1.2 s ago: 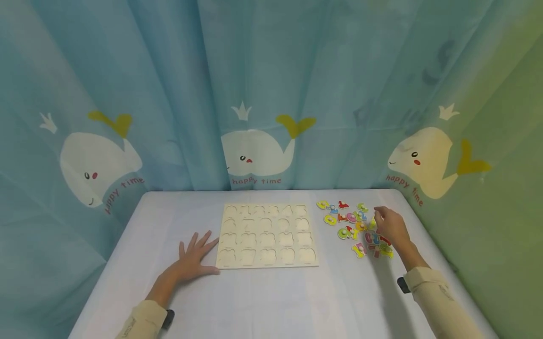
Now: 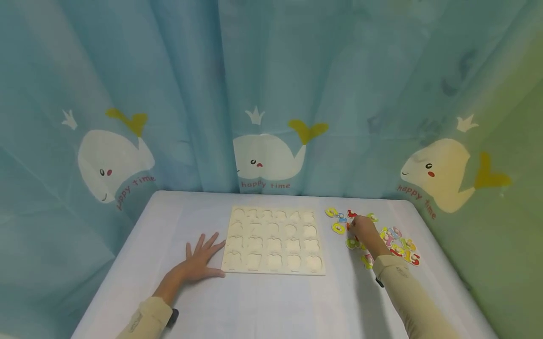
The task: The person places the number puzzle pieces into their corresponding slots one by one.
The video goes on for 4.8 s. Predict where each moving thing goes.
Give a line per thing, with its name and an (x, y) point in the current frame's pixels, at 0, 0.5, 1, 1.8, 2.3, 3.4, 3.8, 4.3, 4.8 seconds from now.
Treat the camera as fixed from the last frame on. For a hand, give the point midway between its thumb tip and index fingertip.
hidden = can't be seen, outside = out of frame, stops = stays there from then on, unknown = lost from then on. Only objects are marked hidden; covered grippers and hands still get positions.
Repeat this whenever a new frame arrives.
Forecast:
pink number 0 puzzle piece: (360, 226) (360, 226) (360, 226) (360, 226) hidden (313, 213) (300, 213) (282, 213) (264, 213)
orange-red number 1 puzzle piece: (349, 226) (345, 216) (306, 213) (329, 228) (332, 231) stops
right hand: (353, 230) (345, 217) (305, 213) (328, 228) (360, 226) (315, 215) (301, 213) (283, 213) (266, 213)

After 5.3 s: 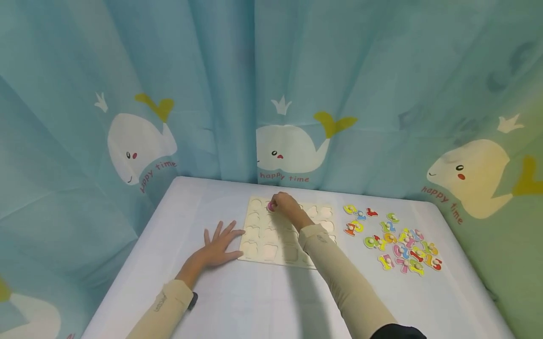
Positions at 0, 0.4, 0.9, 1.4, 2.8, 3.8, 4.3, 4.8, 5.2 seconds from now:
pink number 0 puzzle piece: (271, 206) (264, 207) (259, 206) stops
right hand: (274, 206) (264, 207) (259, 206) (256, 206) (255, 204) (256, 202) (262, 206) (262, 209) (275, 211)

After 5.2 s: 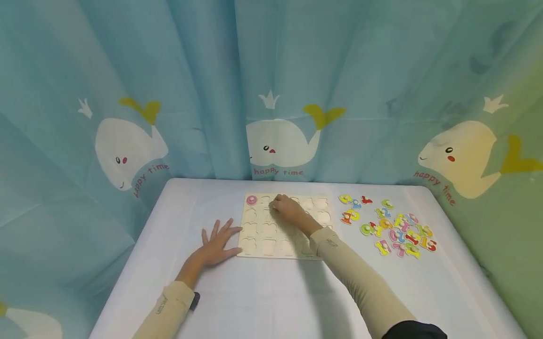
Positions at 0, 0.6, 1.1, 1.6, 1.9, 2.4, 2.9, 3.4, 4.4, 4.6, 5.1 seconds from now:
orange-red number 1 puzzle piece: (347, 218) (347, 218) (347, 219) (343, 215) (335, 210) (327, 207) (325, 205) (321, 204) (291, 208) (286, 209) (276, 207)
right hand: (271, 207) (315, 199) (345, 217) (344, 216) (336, 211) (328, 208) (323, 204) (319, 203) (291, 208) (285, 209) (274, 206)

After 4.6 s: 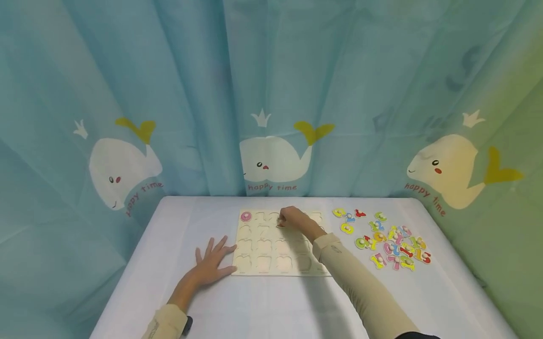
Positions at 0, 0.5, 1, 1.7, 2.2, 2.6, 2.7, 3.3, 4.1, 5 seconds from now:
orange-red number 1 puzzle piece: (281, 222) (270, 221) (265, 219) (259, 217) stops
blue number 2 puzzle piece: (350, 218) (350, 218) (350, 218) (350, 218) (350, 218) (350, 218) (350, 218) (346, 215) (341, 212) (304, 220)
right hand: (280, 222) (269, 220) (265, 218) (259, 216) (271, 212) (303, 208) (311, 209) (349, 215) (345, 212) (303, 220)

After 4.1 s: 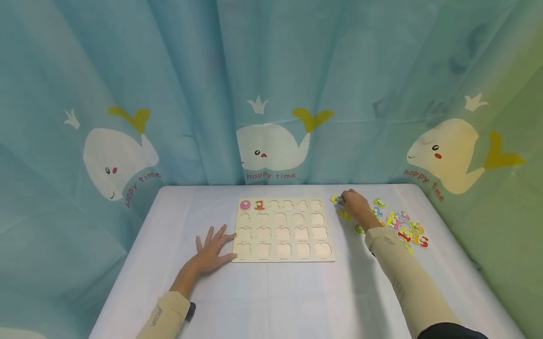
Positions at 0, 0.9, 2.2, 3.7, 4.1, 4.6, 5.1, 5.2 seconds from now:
blue number 2 puzzle piece: (340, 201) (303, 208) (277, 206) stops
right hand: (343, 200) (302, 209) (276, 204) (279, 203) (303, 201) (352, 193) (382, 204) (382, 207)

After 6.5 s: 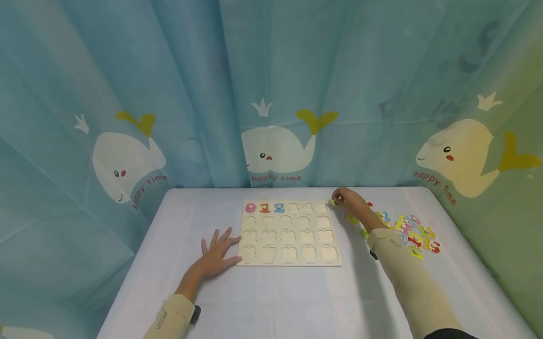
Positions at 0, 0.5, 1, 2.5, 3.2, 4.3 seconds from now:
green number 3 puzzle piece: (333, 202) (308, 208) (297, 207) stops
red number 4 puzzle piece: (369, 204) (369, 204) (369, 204) (369, 204) hidden (344, 197)
right hand: (334, 201) (310, 206) (298, 206) (304, 204) (348, 200) (345, 198)

